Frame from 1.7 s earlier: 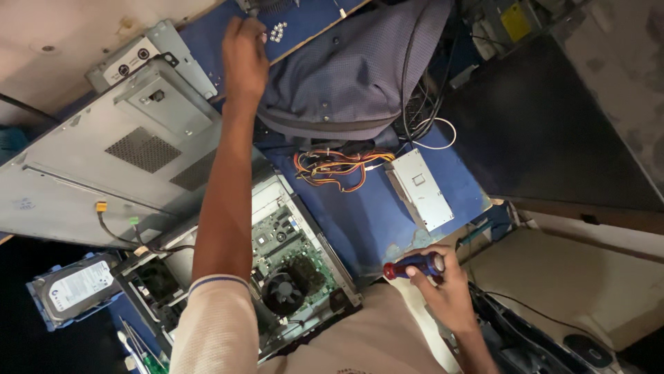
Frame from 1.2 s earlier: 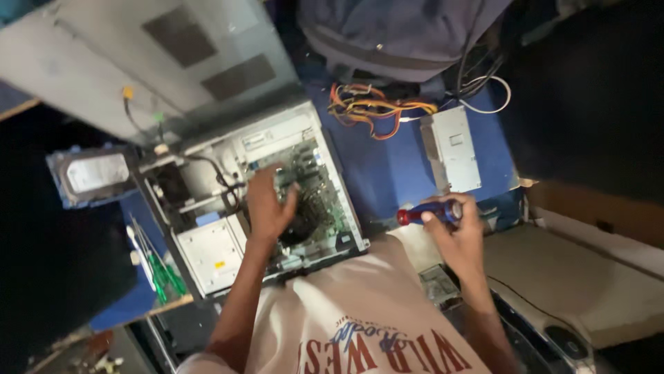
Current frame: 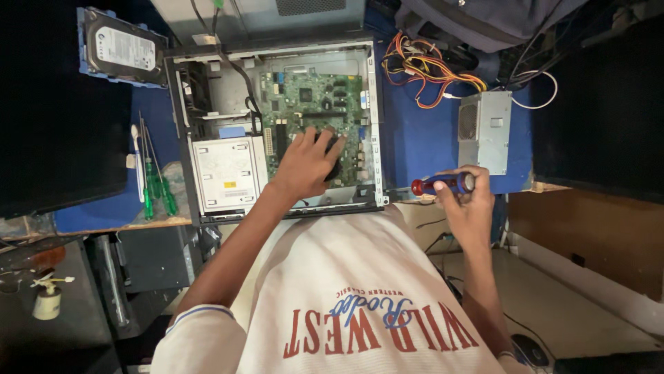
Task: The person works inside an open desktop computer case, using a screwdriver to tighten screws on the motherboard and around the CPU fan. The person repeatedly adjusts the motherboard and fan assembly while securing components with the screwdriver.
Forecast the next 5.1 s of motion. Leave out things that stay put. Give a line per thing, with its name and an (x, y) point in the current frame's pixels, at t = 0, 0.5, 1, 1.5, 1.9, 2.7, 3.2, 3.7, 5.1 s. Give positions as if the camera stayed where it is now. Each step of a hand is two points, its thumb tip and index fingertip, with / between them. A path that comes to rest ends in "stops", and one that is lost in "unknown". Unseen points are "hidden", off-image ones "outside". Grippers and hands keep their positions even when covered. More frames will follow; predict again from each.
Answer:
green motherboard with CPU fan: (314, 127) (284, 120) (241, 134) (244, 142) (246, 142) (258, 143) (258, 143) (258, 143) (253, 142)
red and blue handled screwdriver: (430, 187) (432, 185) (437, 176) (452, 172) (434, 166) (161, 178) (183, 182) (176, 178) (170, 180)
left hand: (325, 179)/(342, 137) (307, 179)/(320, 129) (248, 195)/(254, 142) (247, 201)/(247, 150) (261, 200)/(241, 153) (175, 198)/(175, 185) (198, 191)/(173, 175) (198, 192)/(172, 184) (257, 201)/(228, 145)
right hand: (439, 183)/(457, 173) (441, 181)/(459, 172) (448, 171)/(467, 161) (471, 169)/(493, 168) (452, 179)/(486, 178) (319, 194)/(331, 181) (363, 179)/(370, 165) stops

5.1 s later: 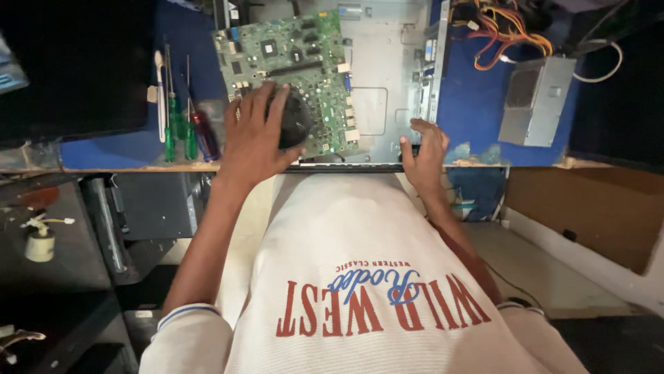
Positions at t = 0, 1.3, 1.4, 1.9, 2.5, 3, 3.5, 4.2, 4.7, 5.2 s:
green motherboard with CPU fan: (286, 87) (360, 78) (362, 79) (365, 90) (365, 93) (369, 94) stops
left hand: (303, 151)/(284, 84) (371, 137)/(388, 79) (376, 137)/(393, 80) (374, 138)/(383, 85) (373, 139)/(383, 85) (375, 140)/(383, 87) (375, 144)/(377, 91) (380, 136)/(384, 84) (192, 118)/(192, 116) (214, 133)/(187, 132)

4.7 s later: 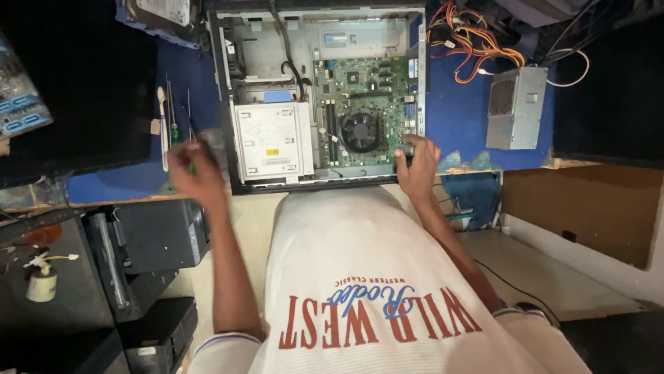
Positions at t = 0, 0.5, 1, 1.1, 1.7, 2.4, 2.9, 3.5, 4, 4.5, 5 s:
red and blue handled screwdriver: (192, 143) (198, 148) (201, 148) (191, 145) (342, 149) (438, 172) (413, 157) (400, 146) (394, 147) (392, 143) (389, 145)
left hand: (194, 146)/(194, 144) (215, 159)/(189, 161) (220, 157)/(201, 165) (213, 159)/(197, 162) (366, 167)/(362, 149) (353, 152)/(347, 119) (363, 156)/(345, 104) (365, 159)/(345, 106) (367, 157)/(347, 105) (392, 156)/(406, 130) (392, 157)/(390, 135)
right hand: (396, 150)/(406, 138) (397, 149)/(407, 138) (398, 148)/(407, 138) (397, 149)/(407, 137) (382, 172)/(381, 148) (456, 166)/(476, 157) (419, 161)/(438, 154) (390, 146)/(416, 142) (408, 160)/(400, 143) (388, 144)/(407, 138) (398, 160)/(396, 143)

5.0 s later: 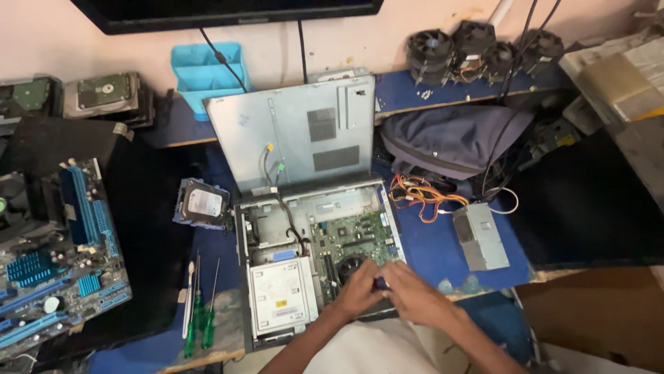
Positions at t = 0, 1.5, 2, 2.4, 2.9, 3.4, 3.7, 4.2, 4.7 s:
red and blue handled screwdriver: (380, 282) (393, 293) stops
left hand: (387, 292)/(380, 272) (385, 300)/(388, 288) (386, 299)/(390, 285) (385, 299)/(390, 283) (386, 299)/(389, 284) (387, 299)/(388, 282) (388, 298)/(391, 282) (386, 298)/(389, 279) (388, 300)/(392, 287)
right hand: (389, 293)/(383, 279) outside outside (492, 256)/(505, 225) (384, 294)/(402, 282) (391, 304)/(390, 284) (384, 293)/(400, 286) (389, 301)/(396, 275) (397, 304)/(389, 284)

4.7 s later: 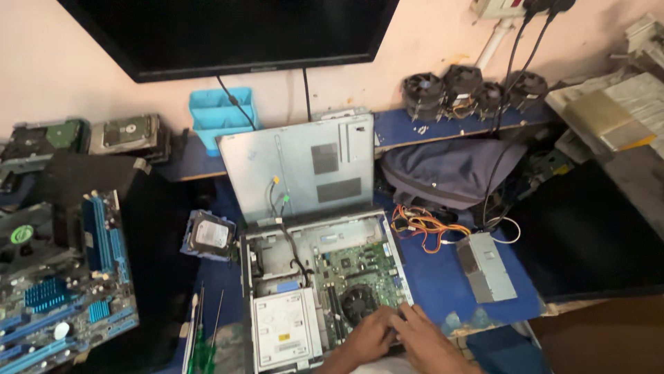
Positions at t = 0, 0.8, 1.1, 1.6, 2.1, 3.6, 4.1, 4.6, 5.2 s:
right hand: (403, 338)/(395, 316) (396, 338)/(393, 313) (390, 327)/(402, 307) (390, 335)/(395, 304) (410, 338)/(391, 318) (400, 334)/(389, 317) (396, 333)/(398, 311) (392, 327)/(407, 313) (394, 336)/(399, 311)

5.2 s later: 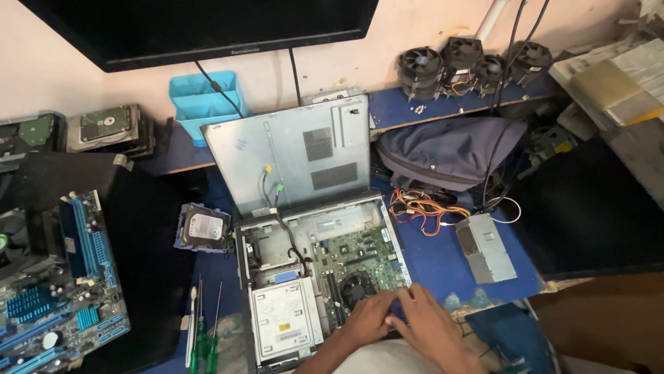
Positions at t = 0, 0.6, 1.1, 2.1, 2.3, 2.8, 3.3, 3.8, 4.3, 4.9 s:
right hand: (394, 321)/(399, 297) (407, 323)/(395, 301) (400, 321)/(395, 305) (386, 316)/(400, 296) (389, 314)/(397, 298) (384, 318)/(398, 301) (392, 327)/(390, 306) (402, 327)/(392, 311) (388, 315)/(398, 301) (386, 314)/(403, 304)

